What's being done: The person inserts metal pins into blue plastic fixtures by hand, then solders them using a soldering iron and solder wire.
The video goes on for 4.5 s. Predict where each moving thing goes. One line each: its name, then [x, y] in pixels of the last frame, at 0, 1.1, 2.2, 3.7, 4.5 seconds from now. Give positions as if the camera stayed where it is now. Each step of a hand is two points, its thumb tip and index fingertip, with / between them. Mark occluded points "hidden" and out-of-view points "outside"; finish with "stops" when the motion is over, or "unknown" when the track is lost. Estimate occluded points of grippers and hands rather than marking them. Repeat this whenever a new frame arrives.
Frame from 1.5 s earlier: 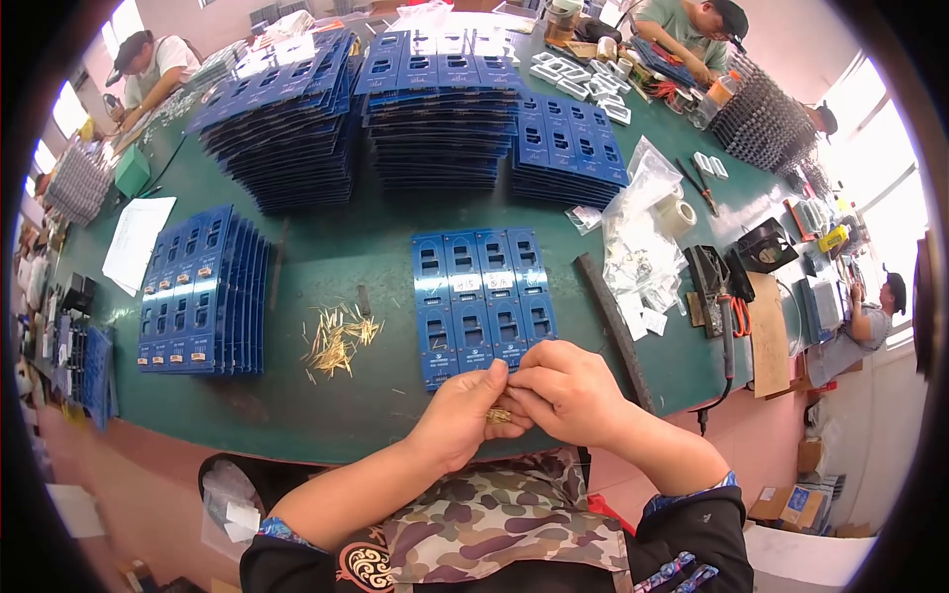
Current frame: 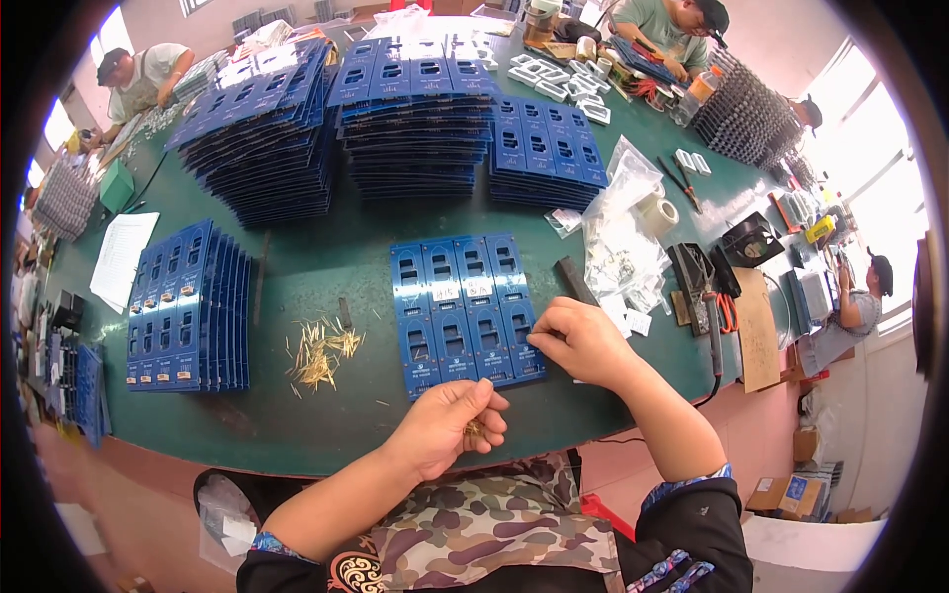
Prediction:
right hand: [536, 341]/[543, 337] [514, 398]/[496, 374] [531, 322]/[531, 318] [539, 337]/[534, 328] [538, 344]/[532, 328]

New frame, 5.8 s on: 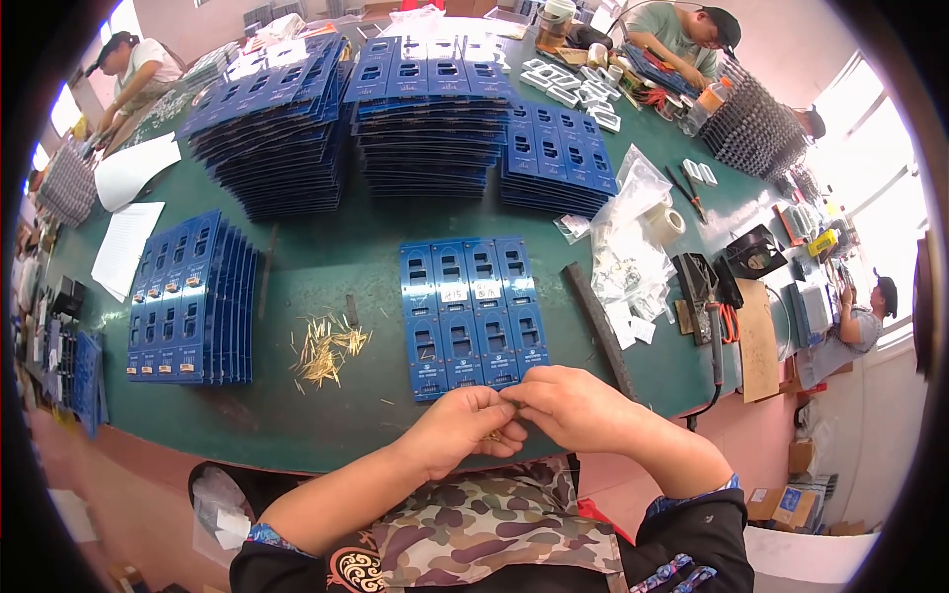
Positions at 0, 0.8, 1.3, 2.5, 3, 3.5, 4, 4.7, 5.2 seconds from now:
handful of gold metal pins: [495, 436] [485, 425] [480, 427] [479, 426] [476, 427] [476, 427] [476, 427] [451, 424] [360, 337]
left hand: [509, 404]/[519, 416] [492, 398]/[502, 401] [489, 391]/[498, 405] stops
right hand: [529, 412]/[511, 400] [538, 327]/[538, 322] [546, 336]/[542, 323] [553, 320]/[557, 319] [547, 323]/[552, 322] [546, 324]/[551, 322] [543, 327]/[547, 326] [551, 340]/[540, 326] [569, 351]/[563, 341]

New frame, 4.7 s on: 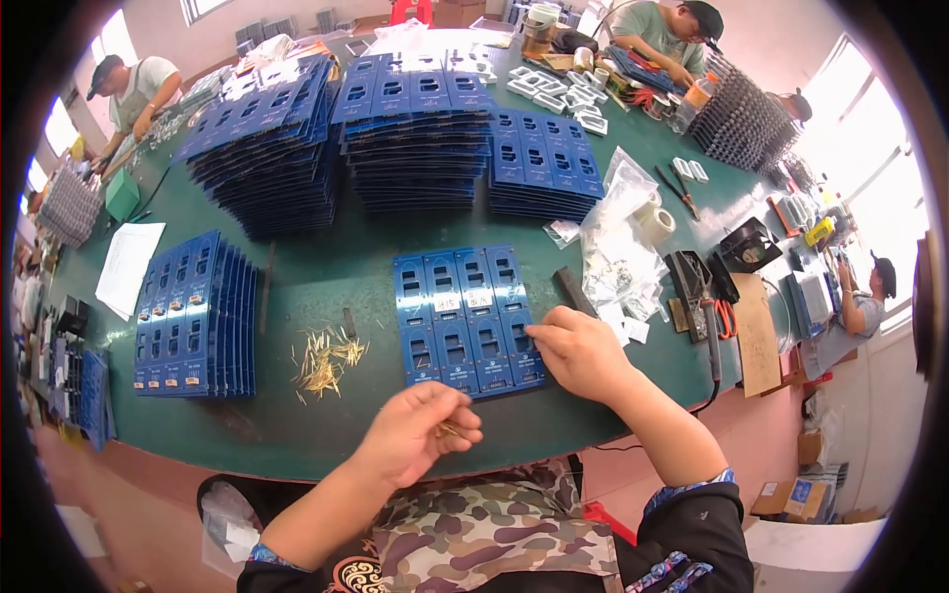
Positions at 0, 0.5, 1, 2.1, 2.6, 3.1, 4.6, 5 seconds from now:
handful of gold metal pins: [448, 430] [357, 349] hidden hidden hidden hidden hidden hidden
blue panel with cutouts: [544, 153] [544, 153] [544, 153] [544, 153] [544, 153] [545, 155] [489, 304] [468, 318]
left hand: [449, 395]/[464, 403] [355, 340]/[340, 350] [380, 400]/[366, 362] [350, 358]/[350, 351] [342, 364]/[340, 363] [338, 364]/[335, 362] [427, 379]/[415, 338] [426, 368]/[413, 340]
right hand: [544, 344]/[533, 331] [561, 354]/[556, 345] [570, 368]/[567, 360] [554, 253]/[549, 240] [604, 213]/[598, 220] [583, 187]/[601, 206] [574, 340]/[575, 341] [533, 359]/[543, 356]

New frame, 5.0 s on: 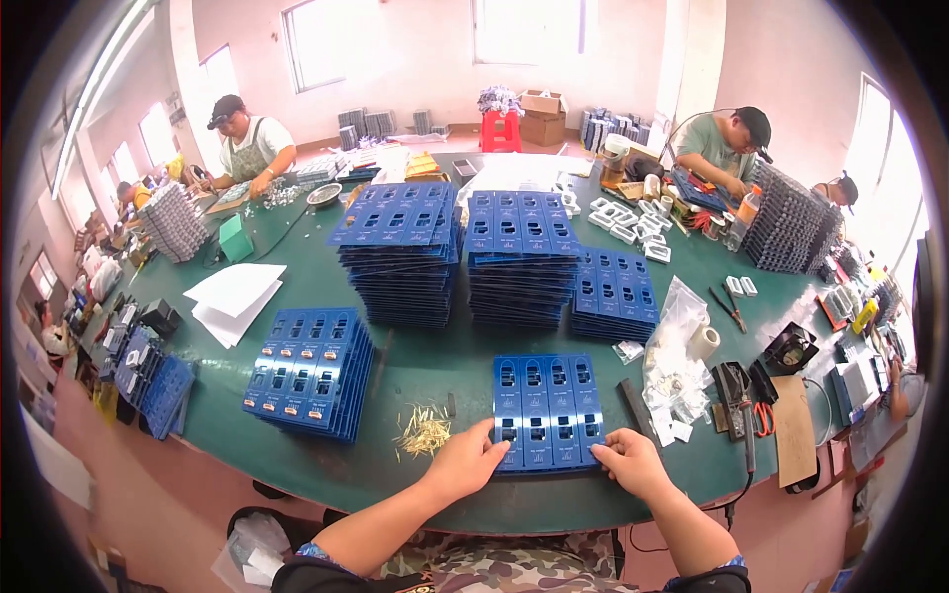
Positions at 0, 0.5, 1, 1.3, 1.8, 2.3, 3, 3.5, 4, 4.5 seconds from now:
blue panel with cutouts: [547, 411] [546, 413] [546, 412] [543, 408] [548, 415] [550, 443] stops
left hand: [507, 447]/[499, 425] [506, 453]/[491, 429] [523, 453]/[506, 405] [541, 470]/[539, 412] [520, 479]/[499, 425] [520, 517]/[500, 463] [576, 516]/[580, 457] [584, 499]/[589, 442] [568, 513]/[573, 455] [584, 495]/[589, 442]
right hand: [594, 450]/[602, 450] [595, 457]/[610, 434] [583, 458]/[598, 420] [558, 468]/[568, 423] [572, 467]/[596, 430] [578, 497]/[608, 459] [661, 466]/[673, 446] [663, 472]/[672, 454] [660, 476]/[673, 456] [647, 468]/[663, 445]

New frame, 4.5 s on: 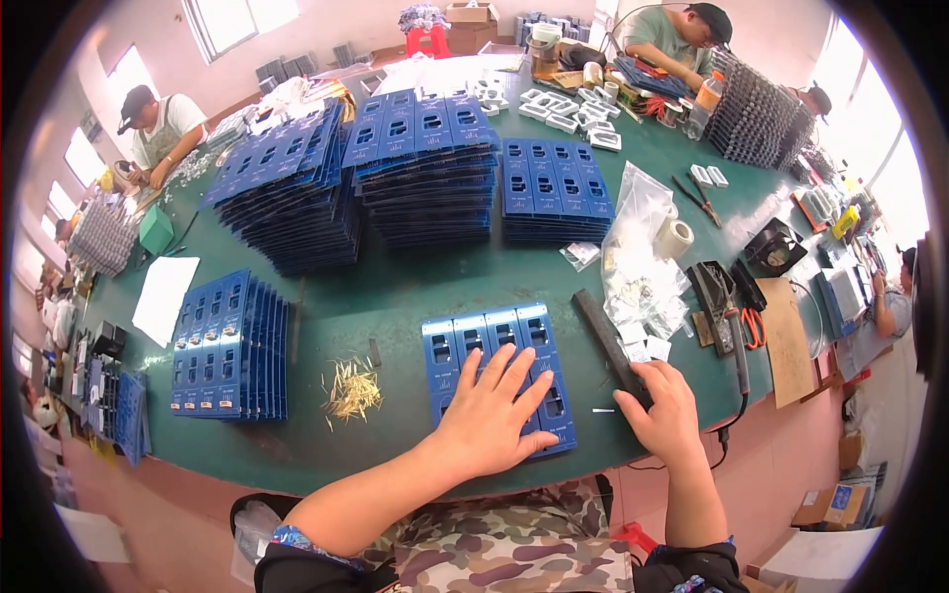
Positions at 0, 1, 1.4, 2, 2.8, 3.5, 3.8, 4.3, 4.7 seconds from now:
long dark bar: [612, 348] [613, 340] [504, 391] [486, 395] [504, 381] stops
gray-handled soldering iron: [734, 326] [734, 326] [734, 326] [734, 326] [734, 326] [734, 326] [734, 326] [731, 330] [717, 345]
thin silver solder wire: hidden hidden hidden hidden [525, 508] [514, 533] [546, 530] [572, 489] [645, 448]
left hand: [550, 438]/[547, 374] [520, 503]/[510, 443] [509, 503]/[501, 445] [487, 507]/[482, 459] [513, 516]/[512, 506] [495, 547]/[492, 534] [525, 547]/[523, 526] [540, 510]/[541, 505] [608, 480]/[617, 474]
right hand: [622, 396]/[638, 367] [621, 376]/[626, 343] [544, 401]/[526, 380] [532, 422]/[530, 394] [531, 515]/[538, 508] [531, 540]/[539, 527] [568, 531]/[574, 521] [727, 380]/[733, 381] [716, 384]/[727, 376]

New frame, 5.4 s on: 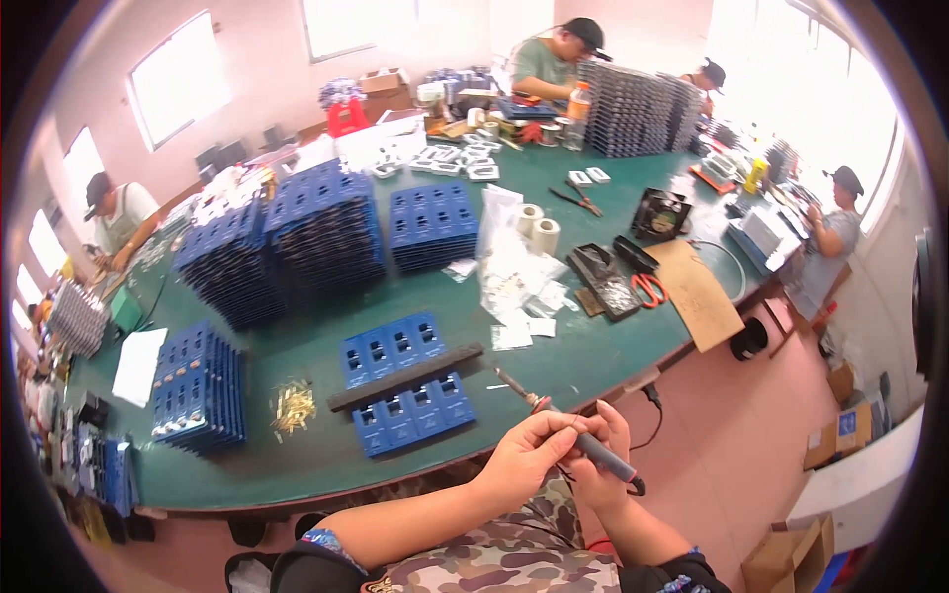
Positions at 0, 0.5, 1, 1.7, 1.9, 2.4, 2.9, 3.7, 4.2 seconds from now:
gray-handled soldering iron: [571, 427] [626, 343] [656, 343] [639, 307] [654, 317] [641, 363] [614, 348] [641, 375] [583, 379]
thin silver solder wire: [565, 473] [526, 452] [511, 465] [434, 452] [422, 443] [397, 433] [396, 415] [405, 406] [422, 399]
left hand: [569, 430]/[583, 426] [499, 452]/[511, 452] [483, 473]/[496, 465] [421, 465]/[427, 459] [412, 463]/[416, 459] [387, 445]/[395, 432] [394, 431]/[399, 428] [400, 429]/[405, 420] [418, 418]/[424, 403]
right hand: [565, 458]/[578, 422] [631, 349]/[628, 330] [671, 346]/[661, 339] [641, 301]/[642, 314] [654, 308]/[655, 324] [672, 349]/[658, 356] [620, 365]/[614, 347] [661, 380]/[657, 368] [591, 386]/[594, 367]

